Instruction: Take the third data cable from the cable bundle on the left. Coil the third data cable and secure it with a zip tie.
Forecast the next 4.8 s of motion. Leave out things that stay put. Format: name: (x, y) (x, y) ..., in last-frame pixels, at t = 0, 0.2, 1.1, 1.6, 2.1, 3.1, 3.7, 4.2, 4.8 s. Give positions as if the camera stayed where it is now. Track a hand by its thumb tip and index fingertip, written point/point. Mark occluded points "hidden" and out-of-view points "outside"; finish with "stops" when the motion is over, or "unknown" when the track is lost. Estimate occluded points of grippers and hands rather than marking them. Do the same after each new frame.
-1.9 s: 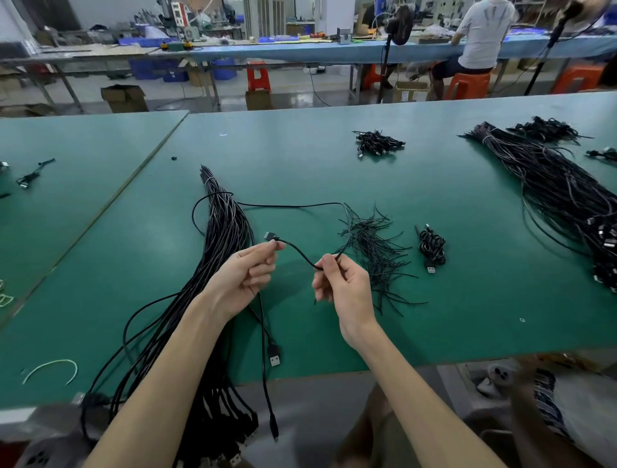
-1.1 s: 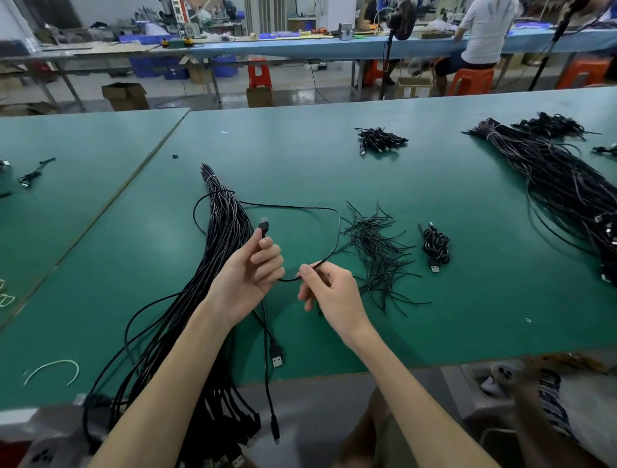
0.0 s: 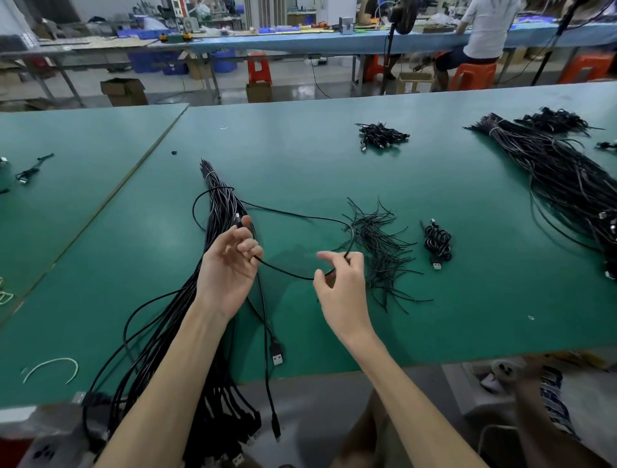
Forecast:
black USB data cable: (304, 277) (296, 279) (284, 271) (301, 270) (291, 259) (291, 268) (298, 262) (277, 262) (304, 272)
left hand: (240, 228)/(248, 220) (238, 225)/(244, 222) (232, 220)/(247, 234) (309, 272)/(293, 287) (288, 250)/(299, 248) (286, 265)/(276, 279) (283, 261)/(287, 263) (258, 237)/(269, 244) (287, 273)/(280, 283)
right hand: (320, 268)/(321, 248) (304, 271)/(315, 254) (292, 275)/(295, 287) (311, 263)/(305, 281) (302, 271)/(297, 260) (296, 270)/(306, 286) (314, 263)/(304, 270) (290, 279)/(289, 293) (306, 274)/(303, 272)

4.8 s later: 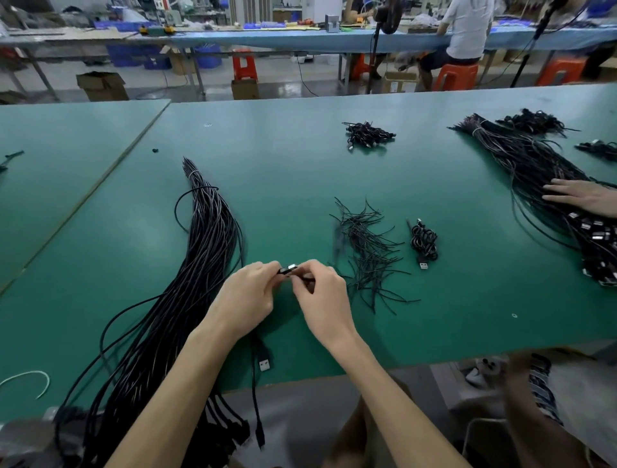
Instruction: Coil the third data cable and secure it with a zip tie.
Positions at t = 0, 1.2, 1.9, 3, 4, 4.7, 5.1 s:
black USB data cable: (292, 274) (286, 271) (280, 263) (272, 265) (254, 256) (262, 258) (268, 257)
left hand: (276, 275)/(268, 286) (283, 271)/(280, 286) (280, 256)/(294, 259) (258, 247)/(263, 264) (243, 247)/(239, 243) (256, 246)/(267, 248) (260, 248)/(272, 247)
right hand: (294, 276)/(291, 274) (304, 268)/(300, 266) (287, 274)/(288, 276) (287, 272)/(292, 280) (297, 267)/(299, 278) (272, 291)/(283, 292) (286, 277)/(286, 283)

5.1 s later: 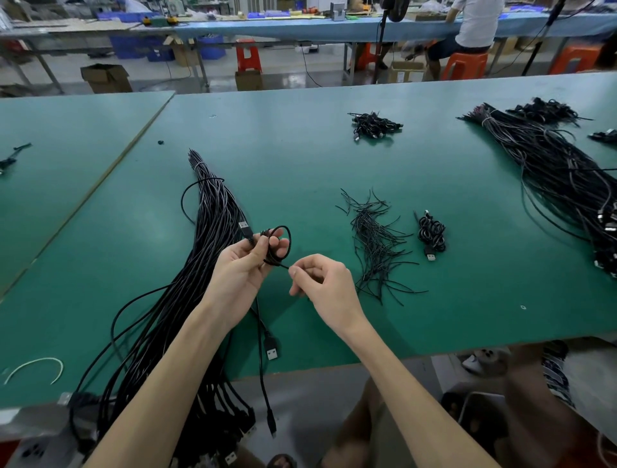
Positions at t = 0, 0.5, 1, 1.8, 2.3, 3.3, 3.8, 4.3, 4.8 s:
black USB data cable: (274, 248) (280, 261) (289, 264) (302, 264) (294, 271) (288, 270) (286, 267) (282, 262) (283, 259)
left hand: (265, 239)/(278, 238) (276, 249)/(287, 252) (289, 261)/(297, 270) (290, 263)/(304, 257) (292, 260)/(300, 274) (290, 266)/(299, 272) (290, 266)/(293, 266) (291, 270)/(287, 257) (291, 269)/(294, 258)
right hand: (292, 268)/(291, 274) (293, 267)/(294, 240) (302, 267)/(289, 273) (312, 257)/(301, 261) (303, 265)/(294, 270) (295, 269)/(283, 274) (282, 282)/(285, 250) (288, 278)/(288, 247) (301, 282)/(293, 247)

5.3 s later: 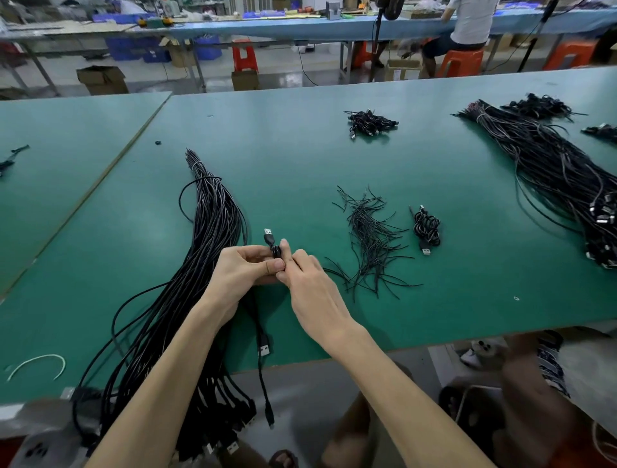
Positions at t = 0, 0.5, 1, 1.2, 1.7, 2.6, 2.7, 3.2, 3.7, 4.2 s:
black USB data cable: (276, 253) (278, 251) (281, 255) (280, 255) (283, 259) (284, 258) (285, 259) (291, 263) stops
thin black cable tie: hidden hidden hidden hidden (320, 261) (297, 246) (297, 244) (295, 252) (294, 255) (293, 261)
left hand: (285, 263)/(285, 256) (284, 256)/(290, 250) (285, 251)/(291, 250) (285, 251)/(289, 247) (283, 256)/(286, 253) (283, 255)/(286, 252) (283, 256)/(288, 253) (289, 261)/(295, 254) (291, 259)/(298, 254) (295, 264)/(302, 249)
right hand: (288, 274)/(288, 238) (295, 277)/(290, 231) (275, 272)/(296, 228) (270, 273)/(291, 230) (328, 253)/(340, 253) (313, 249)/(303, 245) (312, 246)/(307, 244) (303, 253)/(299, 255) (301, 255)/(298, 256) (296, 260)/(295, 259)

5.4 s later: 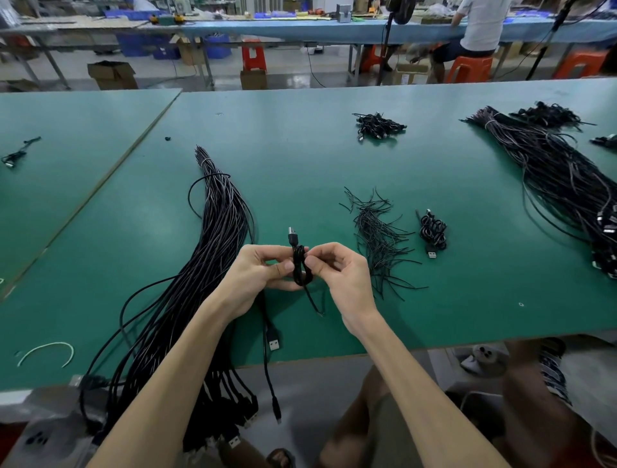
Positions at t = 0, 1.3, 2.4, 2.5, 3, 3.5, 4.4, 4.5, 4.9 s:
black USB data cable: (301, 266) (308, 265) (309, 265) (308, 265) (308, 265) (307, 261) (317, 255) (317, 256) (309, 261)
thin black cable tie: (300, 260) (304, 259) (304, 258) (303, 257) (302, 260) (302, 257) (313, 255) (313, 256) (307, 259)
left hand: (296, 265)/(306, 250) (302, 264)/(307, 258) (298, 259)/(302, 256) (296, 257)/(301, 256) (299, 261)/(302, 263) (296, 257)/(299, 259) (306, 264)/(311, 249) (304, 265)/(310, 248) (296, 261)/(299, 255)
right hand: (306, 261)/(308, 256) (310, 250)/(312, 248) (302, 258)/(312, 259) (304, 257)/(312, 260) (304, 259)/(308, 264) (302, 260)/(302, 245) (321, 253)/(317, 239) (321, 254)/(315, 241) (315, 259)/(300, 255)

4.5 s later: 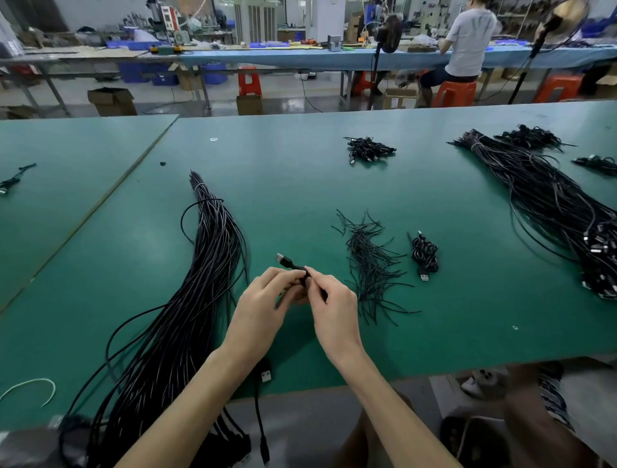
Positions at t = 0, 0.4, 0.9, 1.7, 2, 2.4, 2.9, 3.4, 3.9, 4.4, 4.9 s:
black USB data cable: (308, 281) (301, 286) (299, 285) (296, 280) (300, 286) (295, 279) (297, 279) (293, 266) (289, 277) (305, 274) (301, 284)
thin black cable tie: (305, 281) (298, 284) (296, 285) (294, 281) (296, 284) (292, 277) (292, 277) (290, 268) (286, 273) (301, 275) (298, 283)
left hand: (296, 290)/(301, 273) (288, 287)/(290, 281) (289, 281)/(283, 281) (291, 280)/(282, 282) (291, 283)/(285, 287) (287, 275)/(288, 288) (288, 275)/(285, 287) (290, 269)/(292, 281) (280, 272)/(277, 282) (300, 278)/(299, 285) (292, 284)/(290, 285)
right hand: (313, 279)/(306, 265) (306, 284)/(292, 280) (303, 285)/(288, 281) (298, 283)/(286, 285) (304, 292)/(293, 272) (298, 289)/(299, 259) (297, 288)/(294, 266) (303, 285)/(299, 250) (296, 281)/(291, 271) (314, 279)/(308, 266) (308, 272)/(302, 279)

